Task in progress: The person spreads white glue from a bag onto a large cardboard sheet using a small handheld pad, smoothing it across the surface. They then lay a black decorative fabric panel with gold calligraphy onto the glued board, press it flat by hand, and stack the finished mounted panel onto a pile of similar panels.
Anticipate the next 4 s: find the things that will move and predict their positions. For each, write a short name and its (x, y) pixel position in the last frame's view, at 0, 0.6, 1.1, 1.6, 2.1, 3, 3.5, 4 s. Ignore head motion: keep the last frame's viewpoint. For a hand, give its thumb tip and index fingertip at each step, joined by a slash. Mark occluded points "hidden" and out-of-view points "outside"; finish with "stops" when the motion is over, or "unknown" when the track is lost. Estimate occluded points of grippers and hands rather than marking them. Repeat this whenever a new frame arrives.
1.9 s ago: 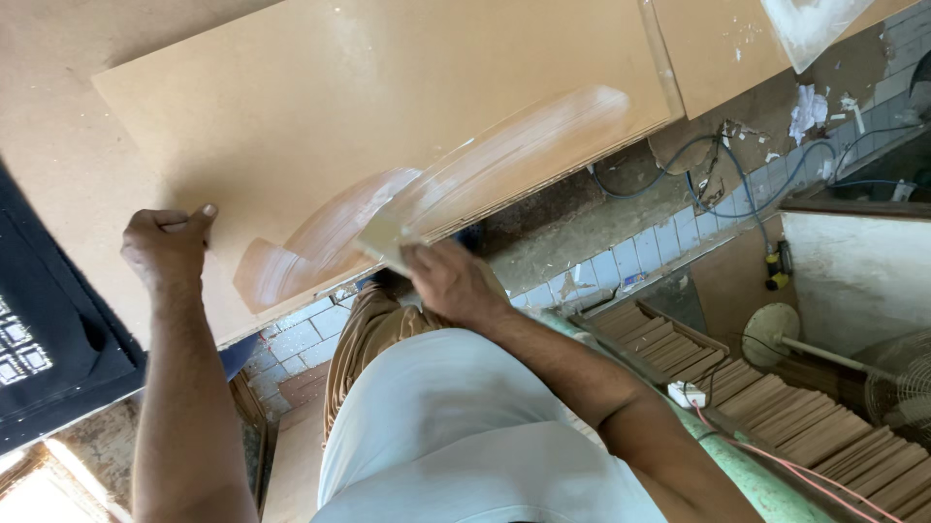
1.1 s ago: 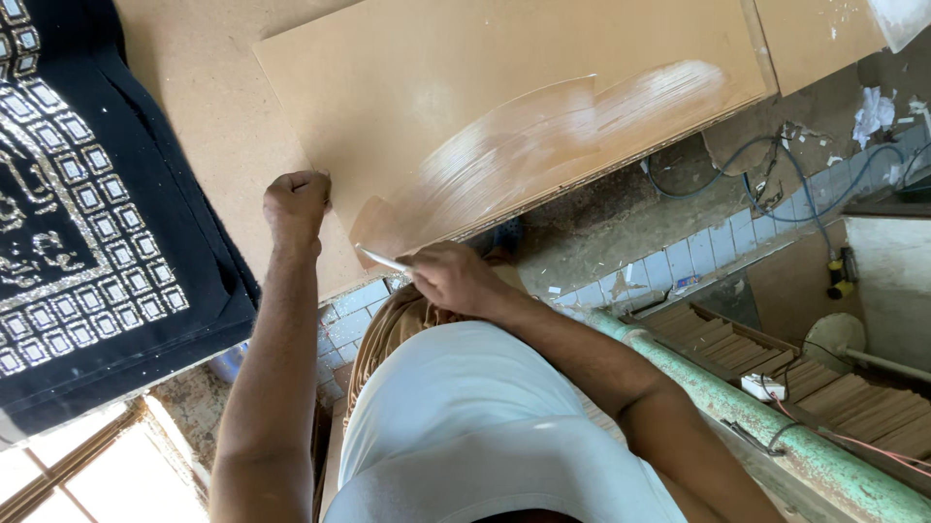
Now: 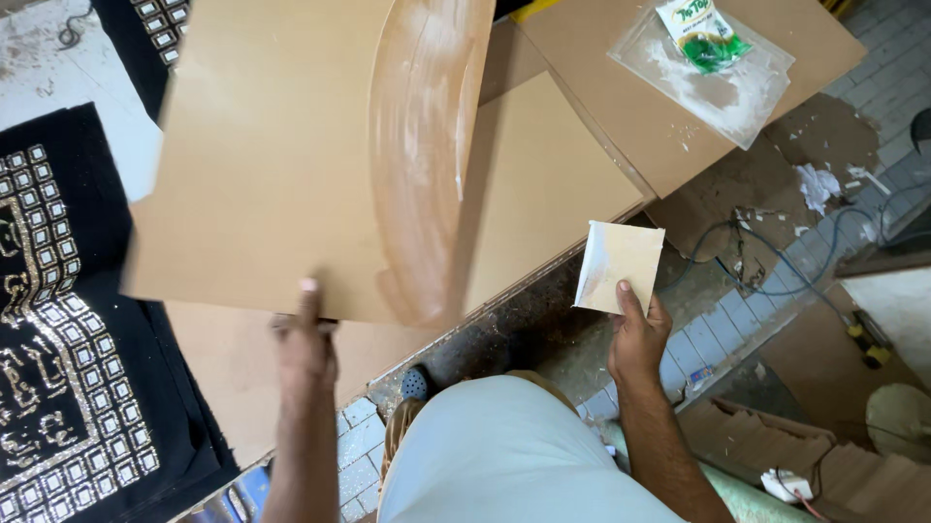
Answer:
large brown cardboard sheet: (327, 102) (443, 178) (443, 178) (443, 178) (443, 178) (518, 244) (483, 225) (442, 238)
small square spreader pad: (620, 269) (653, 244) (550, 253) (571, 235) (508, 256) (717, 356) (687, 232) (703, 117)
left hand: (316, 287)/(315, 282) (532, 312)/(541, 319) (398, 286)/(392, 242) (406, 288)/(396, 245) (410, 286)/(399, 244) (510, 344)/(499, 301) (356, 301)/(310, 288) (437, 237)/(405, 230)
right hand: (627, 285)/(626, 275) (663, 258)/(657, 252) (566, 275)/(556, 254) (570, 265)/(569, 250) (503, 285)/(501, 272) (720, 368)/(713, 369) (697, 244)/(690, 243) (715, 127)/(703, 127)

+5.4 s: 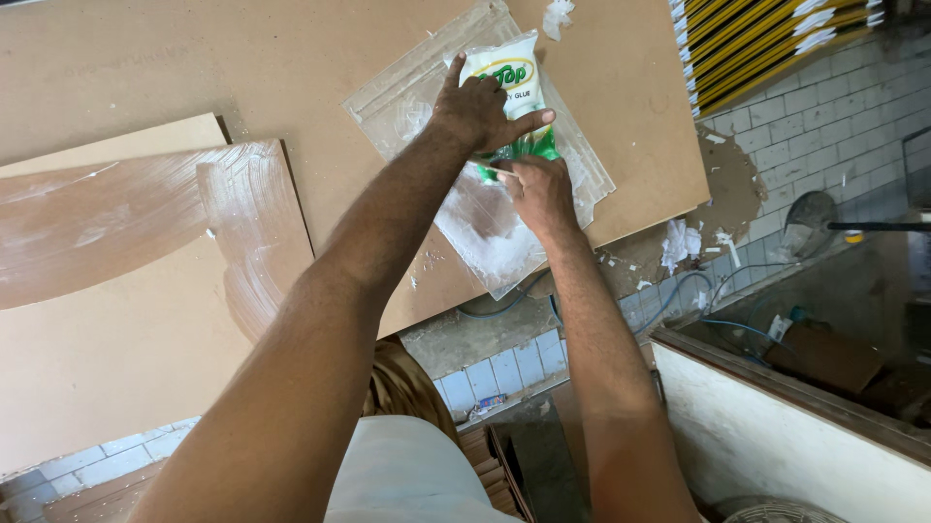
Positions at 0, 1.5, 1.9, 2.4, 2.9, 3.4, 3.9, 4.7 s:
large brown cardboard sheet: (87, 298) (49, 299) (9, 308) outside outside outside stops
small square spreader pad: (498, 171) (381, 320) (344, 318) (318, 314) (321, 319) (238, 355) (221, 344) (101, 322)
left hand: (557, 118)/(507, 90) outside outside outside outside outside outside outside
right hand: (495, 170)/(490, 157) (379, 344)/(387, 324) (337, 342)/(352, 318) (310, 336)/(327, 310) (320, 341)/(331, 316) (276, 372)/(237, 363) (222, 381)/(218, 369) (104, 354)/(112, 361)

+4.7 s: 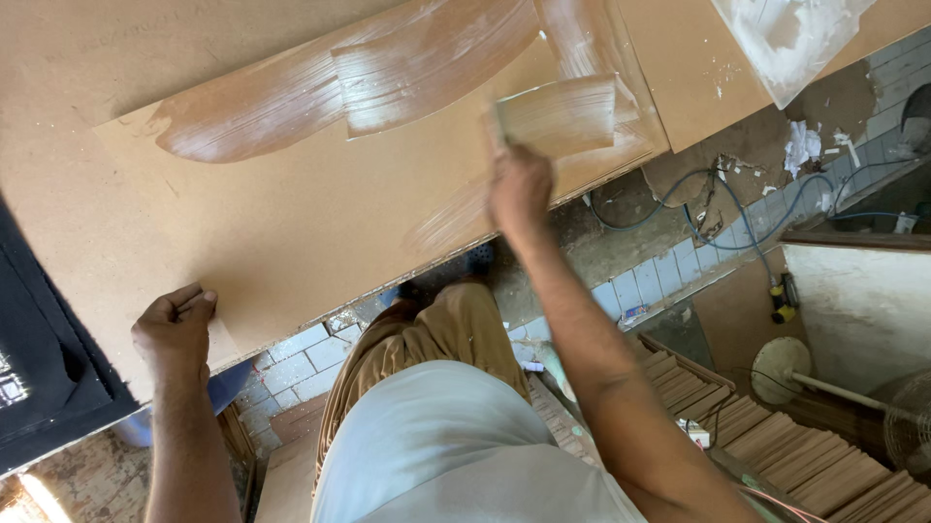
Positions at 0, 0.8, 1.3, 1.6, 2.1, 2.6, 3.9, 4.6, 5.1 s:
large brown cardboard sheet: (386, 145) (386, 145) (386, 145) (386, 145) (386, 145) (386, 145) (386, 145) (406, 148) (396, 161)
small square spreader pad: (498, 128) (447, 92) (516, 70) (434, 53) (283, 191) (258, 347) (235, 215) (458, 214) (582, 173)
left hand: (210, 298)/(197, 289) (212, 294)/(201, 286) (214, 290)/(203, 282) (215, 289)/(203, 281) (211, 281)/(203, 275) (210, 278)/(207, 274) (202, 285)/(200, 281) (194, 275)/(203, 286) (172, 253)/(156, 233)
right hand: (496, 158)/(496, 168) (451, 131)/(453, 125) (512, 104)/(516, 87) (443, 92)/(437, 74) (316, 210)/(305, 205) (287, 333)/(274, 324) (266, 224)/(248, 216) (466, 237)/(463, 226) (588, 202)/(578, 196)

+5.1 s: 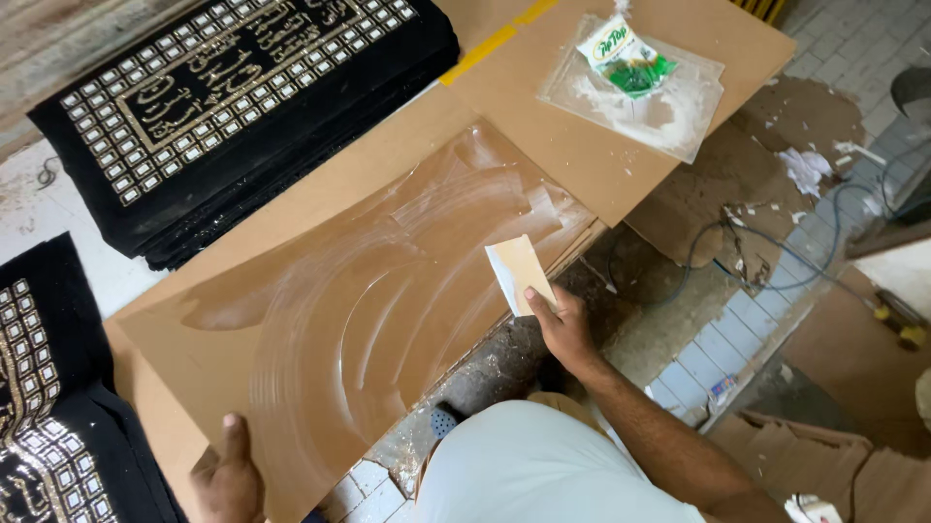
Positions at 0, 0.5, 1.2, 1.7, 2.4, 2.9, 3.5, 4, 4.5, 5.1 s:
large brown cardboard sheet: (371, 312) (300, 174) (404, 259) (404, 259) (404, 259) (404, 259) (404, 259) (404, 259) (418, 268) (532, 274)
small square spreader pad: (519, 275) (615, 204) (625, 285) (518, 338) (451, 402) (460, 328) (430, 421) (481, 342) (643, 299) (772, 282)
left hand: (234, 423)/(227, 414) (337, 420)/(338, 411) (425, 355)/(429, 353) (349, 325)/(357, 324) (352, 324)/(362, 324) (349, 324)/(359, 322) (349, 326)/(358, 325) (350, 326)/(356, 325) (359, 329)/(364, 331) (521, 347)/(511, 350)
right hand: (530, 294)/(527, 292) (631, 219)/(622, 217) (636, 293)/(630, 291) (538, 358)/(518, 343) (476, 401)/(466, 391) (467, 347)/(461, 337) (448, 424)/(431, 415) (498, 340)/(486, 338) (655, 309)/(645, 302) (782, 295)/(767, 286)

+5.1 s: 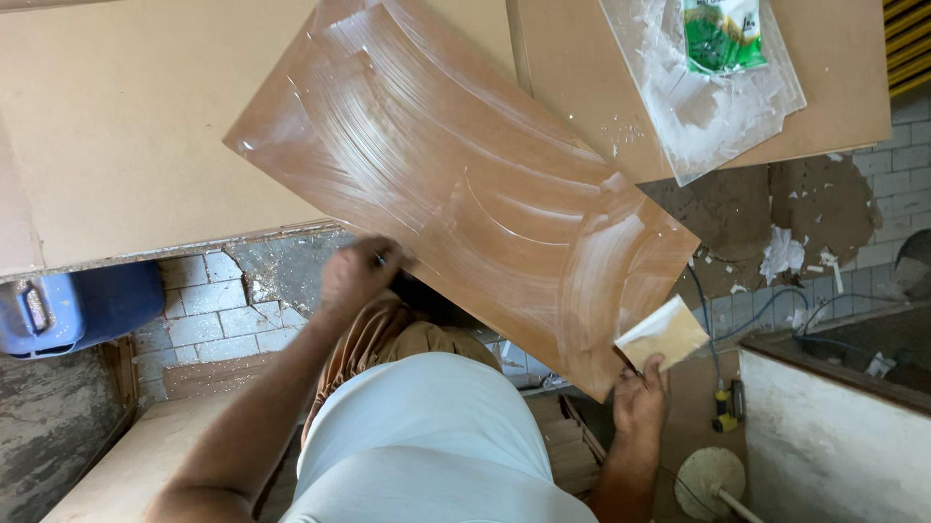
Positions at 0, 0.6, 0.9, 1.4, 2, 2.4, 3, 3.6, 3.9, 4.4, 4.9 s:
large brown cardboard sheet: (458, 189) (430, 185) (322, 132) (268, 128) (262, 125) (269, 124) (270, 116) (267, 102) stops
small square spreader pad: (660, 337) (664, 298) (585, 176) (522, 116) (608, 139) (629, 135) stops
left hand: (394, 251)/(385, 247) (253, 229)/(194, 186) (165, 259)/(84, 215) (118, 272)/(56, 250) (122, 207)/(74, 181) (100, 256)/(45, 230) (97, 248)/(34, 225) (3, 243)/outside outside outside outside
right hand: (654, 354)/(653, 338) (661, 319)/(657, 302) (592, 196)/(586, 184) (524, 120)/(526, 112) (610, 136)/(600, 139) (509, 203)/(532, 171) (515, 198)/(532, 187) (470, 176)/(487, 167) (388, 190)/(398, 180) (247, 195)/(253, 182) outside

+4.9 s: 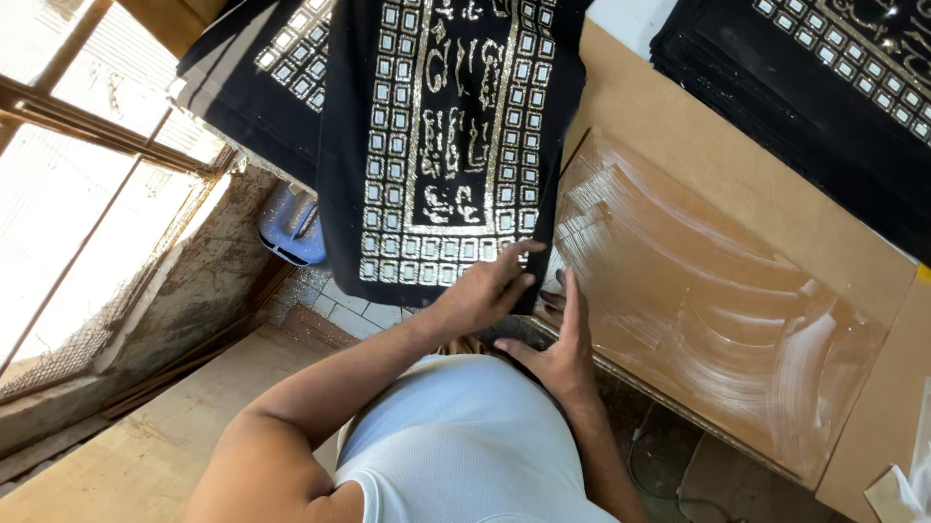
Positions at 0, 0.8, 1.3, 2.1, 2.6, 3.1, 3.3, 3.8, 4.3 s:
black fabric panel with gold calligraphy: (458, 94) (549, 255) (682, 364) (663, 465) (680, 469) (733, 367) (706, 337) (701, 320) (705, 318)
left hand: (529, 282)/(534, 245) (629, 184)/(661, 193) (634, 202)/(645, 202) unknown
right hand: (517, 329)/(571, 279) (752, 506)/(763, 497) outside outside outside outside (911, 357)/(903, 366) (882, 337)/(888, 344) (894, 337)/(892, 345)

